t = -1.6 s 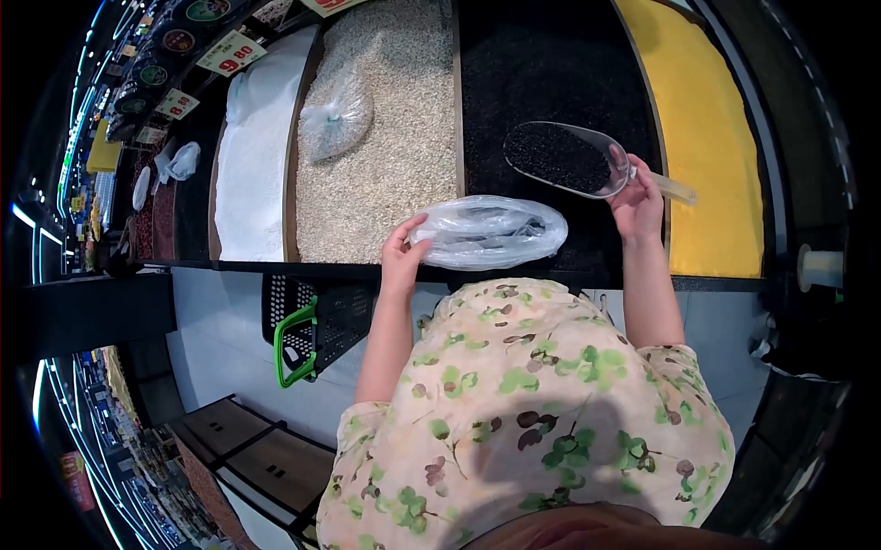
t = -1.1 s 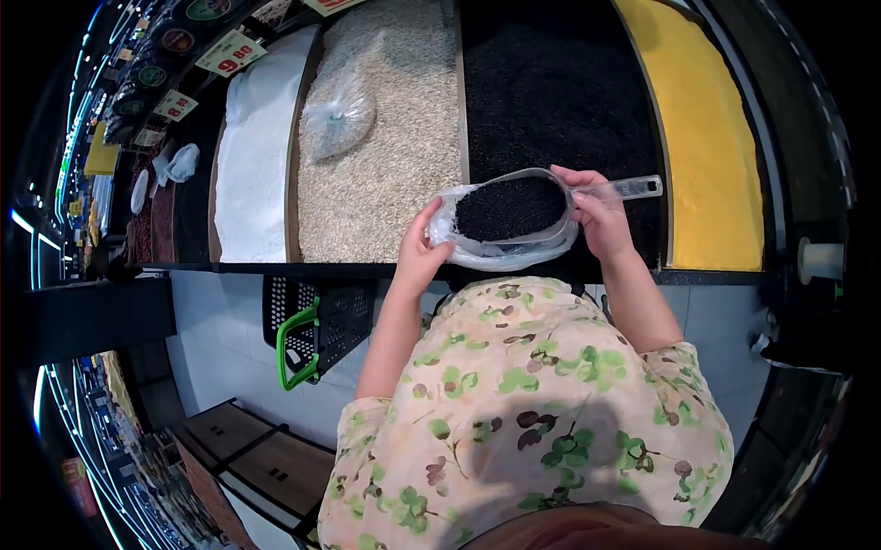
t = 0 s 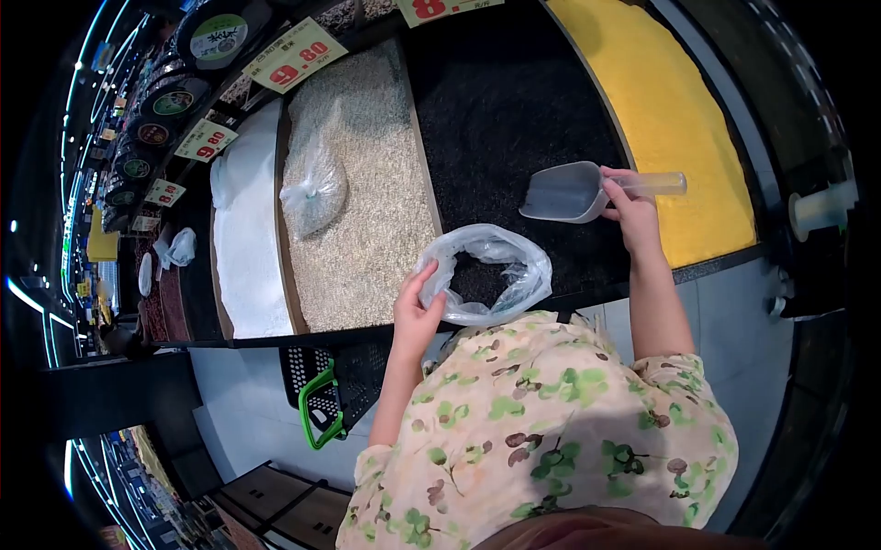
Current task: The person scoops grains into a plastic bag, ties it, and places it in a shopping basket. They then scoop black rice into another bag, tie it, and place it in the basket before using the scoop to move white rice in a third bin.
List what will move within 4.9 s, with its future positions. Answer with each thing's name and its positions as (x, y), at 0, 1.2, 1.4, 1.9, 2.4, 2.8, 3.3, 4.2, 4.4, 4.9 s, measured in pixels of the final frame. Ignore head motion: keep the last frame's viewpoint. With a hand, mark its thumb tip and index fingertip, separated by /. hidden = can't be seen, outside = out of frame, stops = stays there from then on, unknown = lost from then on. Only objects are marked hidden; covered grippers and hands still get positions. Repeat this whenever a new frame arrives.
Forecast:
clear plastic scoop: (581, 191) (558, 192) (547, 221) (505, 266) (573, 215) (618, 144) (571, 124) (594, 173) (585, 204) (533, 269)
right hand: (605, 181)/(605, 171) (610, 188)/(599, 175) (597, 205)/(584, 193) (524, 287)/(511, 272) (599, 214)/(598, 198) (636, 145)/(645, 136) (579, 119)/(583, 114) (649, 186)/(638, 173) (646, 203)/(631, 189) (527, 282)/(521, 260)

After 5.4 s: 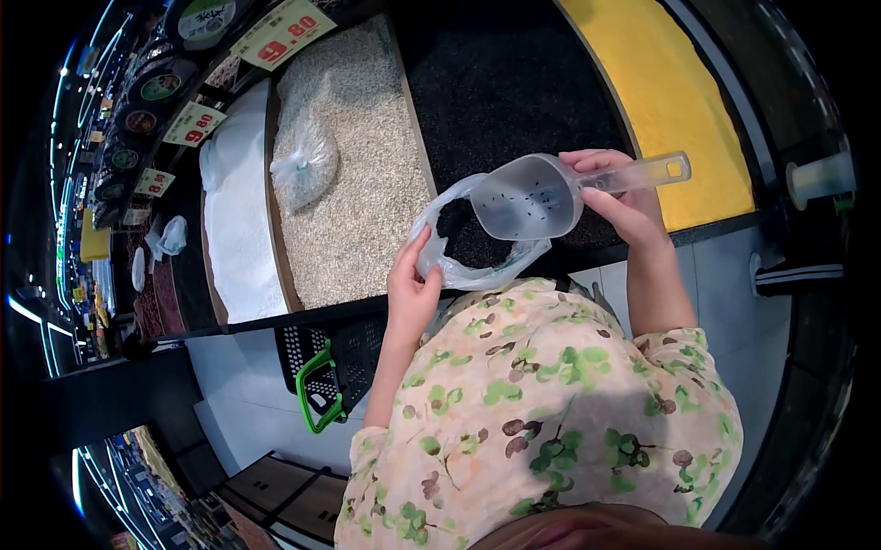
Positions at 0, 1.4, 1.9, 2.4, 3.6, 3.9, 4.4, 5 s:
clear plastic scoop: (548, 194) (578, 128) (553, 181) (525, 205) (598, 135) (578, 134) stops
plastic bag for black rice: (475, 243) (482, 229) (482, 241) (478, 240) (479, 230) (480, 230) (474, 228) (461, 222)
left hand: (436, 269)/(427, 229) (441, 260)/(431, 225) (444, 259)/(434, 224) (439, 266)/(428, 229) (433, 263)/(423, 228) (428, 264)/(423, 230) (404, 260)/(412, 229) (351, 262)/(332, 231)
right hand: (587, 193)/(581, 170) (631, 140)/(620, 127) (592, 175)/(579, 154) (552, 241)/(542, 219) (620, 130)/(624, 121) (588, 139)/(597, 131) (542, 220)/(537, 200) (560, 181)/(553, 147)

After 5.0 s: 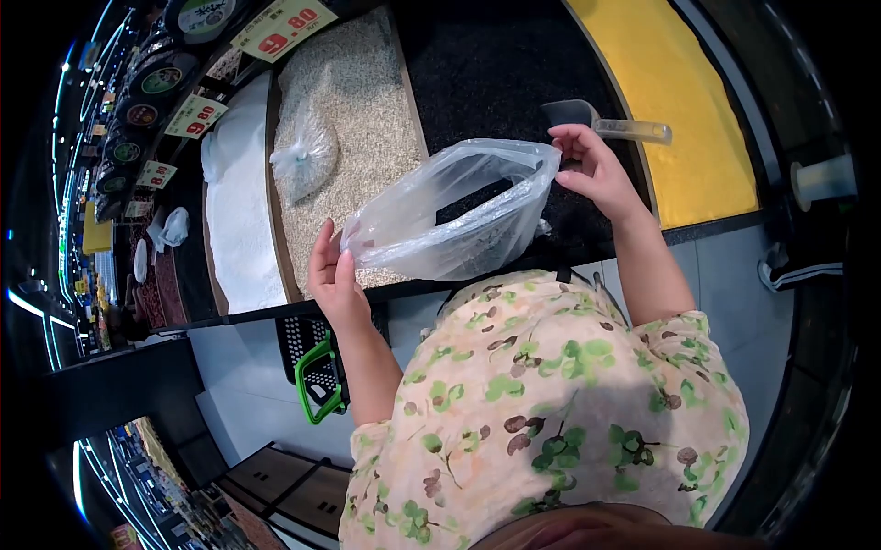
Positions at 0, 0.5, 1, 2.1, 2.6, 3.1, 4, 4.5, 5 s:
plastic bag for black rice: (457, 213) (475, 218) (447, 185) (471, 215) (457, 178) (512, 211) (469, 237) (396, 220) (401, 347)
left hand: (347, 252)/(329, 222) (453, 236)/(450, 203) (399, 197)/(403, 189) (484, 268)/(456, 184) (418, 159)/(435, 149) (521, 199)/(525, 183) (393, 293)/(435, 280) (394, 319)/(442, 289) (428, 274)/(432, 272)
right hand: (559, 173)/(552, 139) (503, 206)/(495, 192) (523, 159)/(504, 159) (493, 172)/(496, 173) (534, 214)/(514, 134) (505, 304)/(459, 220) (488, 218)/(470, 191) (389, 184)/(376, 176) (377, 345)/(383, 351)

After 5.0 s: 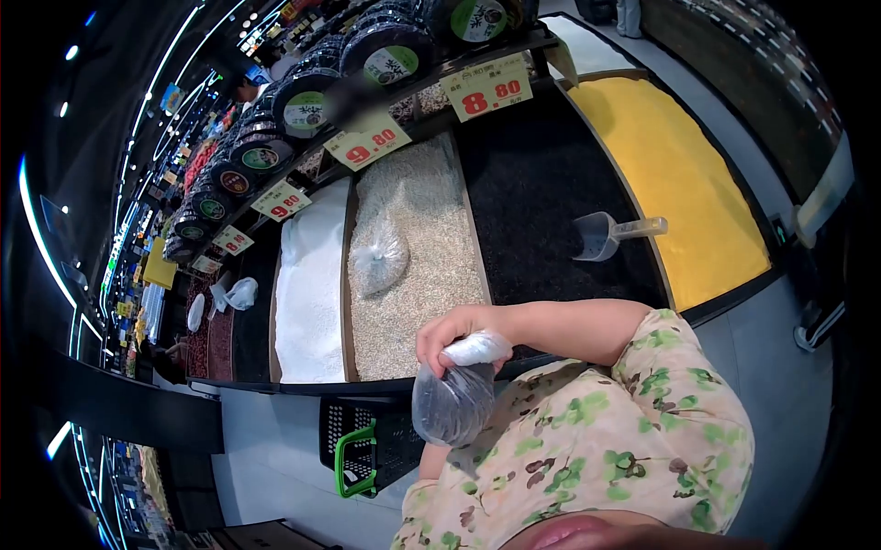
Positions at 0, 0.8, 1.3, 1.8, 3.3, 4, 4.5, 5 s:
plastic bag for black rice: (456, 390) (505, 303) (510, 320) (486, 337) (489, 354) (492, 354) (488, 355) (497, 357)
left hand: (480, 345)/(483, 345) (489, 294)/(492, 282) (522, 332)/(496, 294) (489, 338)/(475, 319) (462, 343)/(452, 329) (466, 347)/(460, 340) (470, 345)/(462, 341) (473, 339)/(468, 333)
right hand: (443, 371)/(445, 378) (507, 297)/(505, 288) (495, 308)/(495, 297) (471, 328)/(471, 320) (470, 339)/(459, 328) (466, 336)/(458, 327) (469, 337)/(463, 328) (475, 332)/(465, 328)

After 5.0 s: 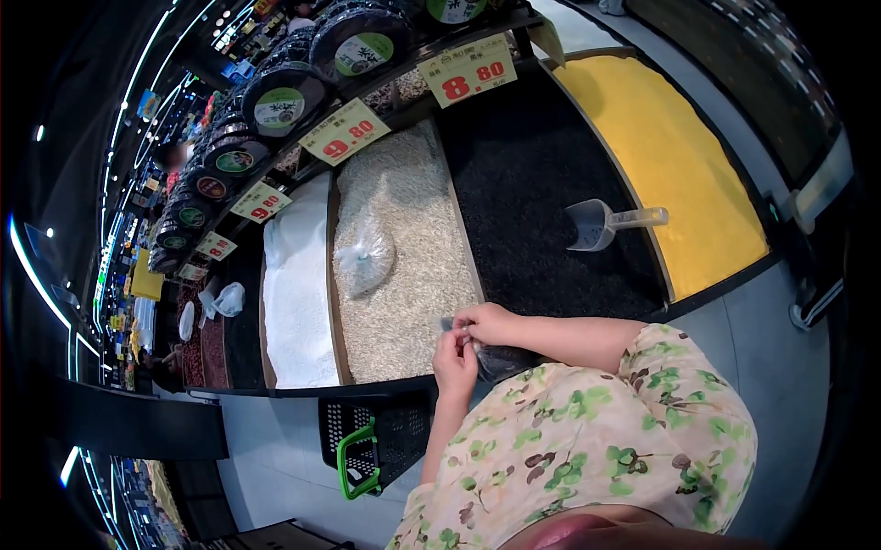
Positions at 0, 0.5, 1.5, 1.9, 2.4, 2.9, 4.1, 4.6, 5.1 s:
clear plastic scoop: (599, 224) (599, 224) (599, 224) (599, 224) (599, 224) (599, 224) (599, 224) (573, 221) (555, 230)
plastic bag for black rice: (493, 357) (495, 347) (498, 347) (496, 349) (483, 350) (476, 203) (531, 143) stops
black shopping basket with green handle: (370, 441) (370, 441) (370, 441) (370, 441) (370, 441) (370, 441) (356, 438) (353, 437) (345, 443)
left hand: (468, 341)/(462, 335) (467, 338)/(456, 335) (473, 340)/(462, 324) (474, 344)/(462, 332) (453, 337)/(449, 336) (409, 360)/(396, 351) (333, 461)/(340, 467) stops
right hand: (469, 333)/(458, 329) (469, 324)/(461, 318) (473, 320)/(459, 316) (468, 323)/(461, 320) (463, 347)/(461, 338) (464, 165)/(460, 177) (626, 232)/(637, 227) (570, 201)/(579, 189) (565, 210)/(573, 191)

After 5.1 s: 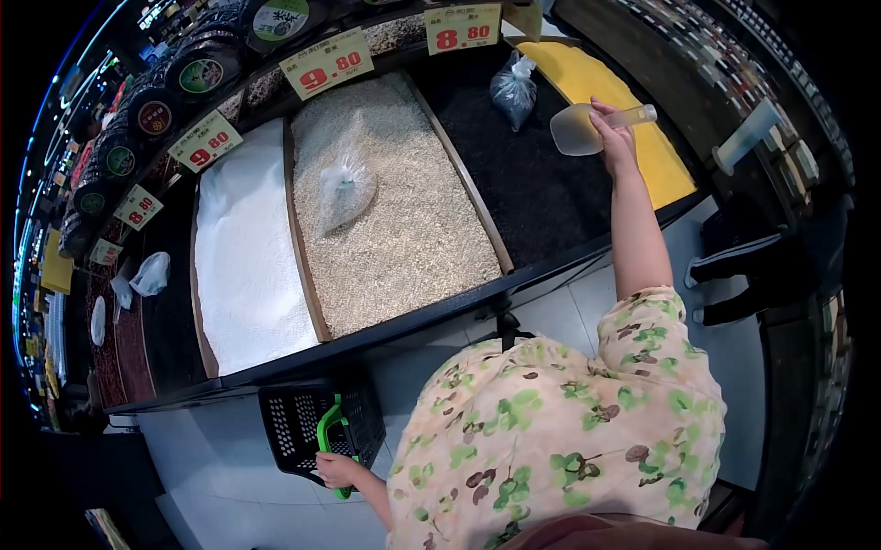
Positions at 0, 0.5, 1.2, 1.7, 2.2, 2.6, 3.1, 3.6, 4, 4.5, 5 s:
clear plastic scoop: (584, 128) (587, 145) (548, 180) (479, 186) (367, 218) (292, 237) (270, 233) (273, 219) (218, 268) (266, 259) (281, 289)
black shopping basket with green handle: (322, 429) (320, 439) (287, 467) (273, 485) (248, 472) (211, 445) (182, 408) (135, 368) (135, 368) hidden hidden
left hand: (318, 454)/(322, 459) (321, 454)/(321, 454) (314, 452)/(323, 459) (311, 453)/(322, 462) (301, 447)/(305, 461) (278, 444)/(282, 457) (248, 445)/(255, 455) (216, 415)/(212, 414) (258, 304)/(242, 258) (234, 318)/(220, 281) (251, 304)/(256, 284)
right hand: (592, 114)/(592, 105) (618, 130)/(614, 120) (607, 159)/(590, 141) (525, 159)/(510, 158) (401, 173)/(392, 174) (315, 193)/(308, 193) (288, 196)/(282, 199) (299, 177)/(295, 176) (236, 231)/(237, 226) (291, 231)/(287, 220) (314, 301)/(298, 281)

